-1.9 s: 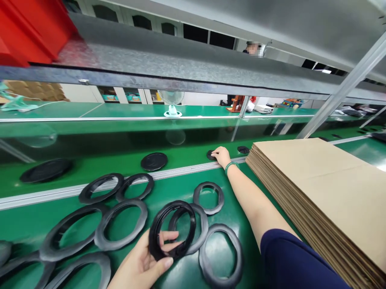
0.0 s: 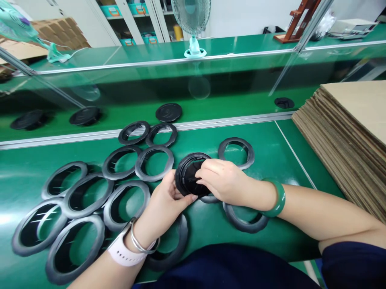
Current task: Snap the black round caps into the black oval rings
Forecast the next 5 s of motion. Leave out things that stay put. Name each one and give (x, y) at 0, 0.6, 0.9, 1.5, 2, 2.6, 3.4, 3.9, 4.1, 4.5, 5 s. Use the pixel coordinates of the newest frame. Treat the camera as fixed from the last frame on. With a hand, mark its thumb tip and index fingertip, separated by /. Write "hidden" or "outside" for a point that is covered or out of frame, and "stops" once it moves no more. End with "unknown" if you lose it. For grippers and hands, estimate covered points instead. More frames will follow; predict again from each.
black plastic ring: (194, 176) (193, 180) (181, 186) (196, 185) (195, 185) (192, 190) (214, 105) (198, 104) stops
black plastic ring: (154, 163) (154, 163) (154, 163) (154, 163) (154, 163) (154, 163) (170, 161) (193, 179) (194, 178) (196, 177) (195, 174)
black round cap: (195, 177) (194, 182) (181, 187) (196, 187) (195, 187) (192, 192) (214, 105) (198, 104) stops
black round cap: (284, 103) (284, 103) (284, 103) (284, 103) (284, 103) (284, 103) (284, 103) (266, 101) (268, 102) (237, 116) (194, 173)
left hand: (199, 194)/(188, 175) (198, 200)/(189, 182) (200, 204)/(186, 178) (193, 191)/(186, 171) (191, 188)/(186, 172) (191, 190)/(190, 178) (163, 179)/(168, 170) (174, 170)/(184, 171) unknown
right hand: (199, 178)/(199, 181) (204, 182)/(190, 173) (202, 172)/(193, 157) (200, 169)/(201, 167) (199, 171)/(203, 167) (199, 185)/(196, 171) (218, 103)/(215, 101) (262, 100)/(262, 96) (268, 99)/(270, 100) (239, 111)/(238, 111) (200, 175)/(195, 178)

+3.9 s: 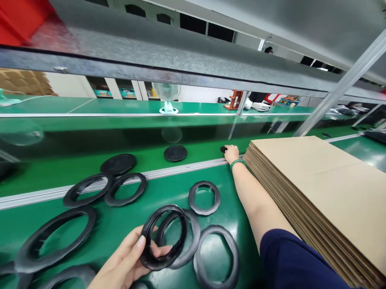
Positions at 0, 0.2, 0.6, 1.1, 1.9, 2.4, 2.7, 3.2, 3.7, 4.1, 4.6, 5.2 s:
black round cap: (225, 149) (227, 150) (201, 167) (164, 230) (167, 233) (168, 233) (169, 233) (168, 236) stops
right hand: (222, 149)/(222, 146) (226, 148)/(227, 148) (204, 161)/(203, 161) (171, 230)/(166, 234) (173, 234)/(176, 240) (171, 234)/(175, 238) (174, 236)/(175, 239) (174, 240)/(173, 239) (176, 241)/(175, 241) (173, 241)/(176, 242) (176, 244)/(174, 242) (175, 240)/(165, 235)

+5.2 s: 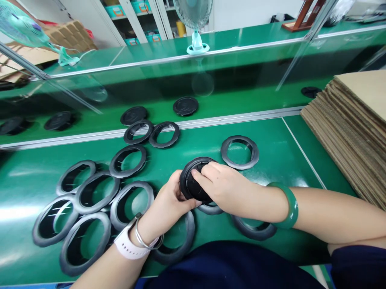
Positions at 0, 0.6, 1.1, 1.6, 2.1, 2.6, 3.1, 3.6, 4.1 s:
black plastic ring: (198, 180) (197, 177) (196, 182) (195, 185) (247, 107) (244, 109) (230, 92) (197, 108) (197, 108)
black plastic ring: (210, 197) (210, 197) (210, 197) (210, 197) (210, 197) (211, 190) (209, 181) (193, 172) (197, 174)
black round cap: (198, 181) (197, 178) (196, 184) (195, 186) (247, 107) (244, 109) (230, 92) (197, 108) (197, 108)
black round cap: (311, 92) (311, 92) (311, 92) (311, 92) (311, 92) (311, 92) (311, 92) (301, 92) (276, 99)
left hand: (203, 199)/(193, 179) (201, 200)/(185, 168) (194, 187)/(188, 172) (192, 185)/(189, 173) (208, 231)/(212, 223) (208, 226)/(211, 232) (195, 197)/(202, 195) (196, 184)/(196, 176) (197, 190)/(193, 181)
right hand: (205, 183)/(196, 176) (204, 161)/(202, 158) (202, 167)/(207, 166) (200, 183)/(197, 167) (254, 101)/(255, 100) (256, 98)/(253, 100) (234, 95)/(234, 90) (279, 91)/(282, 82) (272, 100)/(274, 97)

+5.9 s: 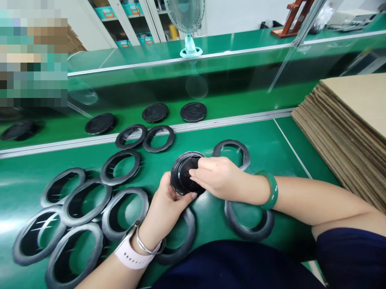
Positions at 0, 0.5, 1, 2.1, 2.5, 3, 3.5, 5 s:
black plastic ring: (189, 174) (190, 175) (192, 176) (191, 179) (198, 180) (197, 179) (191, 177) (226, 101)
black round cap: (190, 174) (194, 174) (195, 176) (189, 181) (192, 185) (192, 185) (187, 182) (226, 101)
left hand: (197, 192)/(184, 176) (198, 192)/(184, 179) (197, 194)/(184, 178) (190, 188)/(180, 168) (192, 194)/(183, 175) (190, 197)/(180, 178) (182, 194)/(176, 178) (204, 223)/(199, 208)
right hand: (193, 176)/(195, 179) (193, 177)/(196, 178) (195, 179)/(194, 177) (195, 165)/(195, 161) (193, 168)/(200, 167) (192, 171)/(198, 168) (190, 179)/(191, 163) (219, 127)/(218, 129)

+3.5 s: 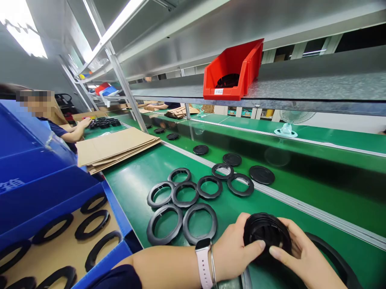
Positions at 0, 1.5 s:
black plastic ring: (267, 239) (334, 194)
black round cap: (267, 241) (334, 194)
left hand: (266, 249)/(261, 228) outside/(272, 282)
right hand: (271, 241)/(272, 226) (315, 213)/(308, 213)

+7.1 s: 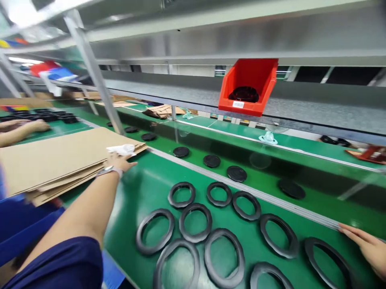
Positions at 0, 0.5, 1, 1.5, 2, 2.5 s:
black plastic ring: (212, 161) (212, 161) (215, 162) (219, 164) (220, 160) (226, 167)
black round cap: (212, 161) (212, 161) (215, 162) (219, 164) (220, 160) (227, 166)
white wiping cloth: (122, 150) (167, 158) (236, 174) (225, 149) (236, 156) (227, 166)
left hand: (139, 161)/(131, 157) (175, 153)/(173, 155) unknown

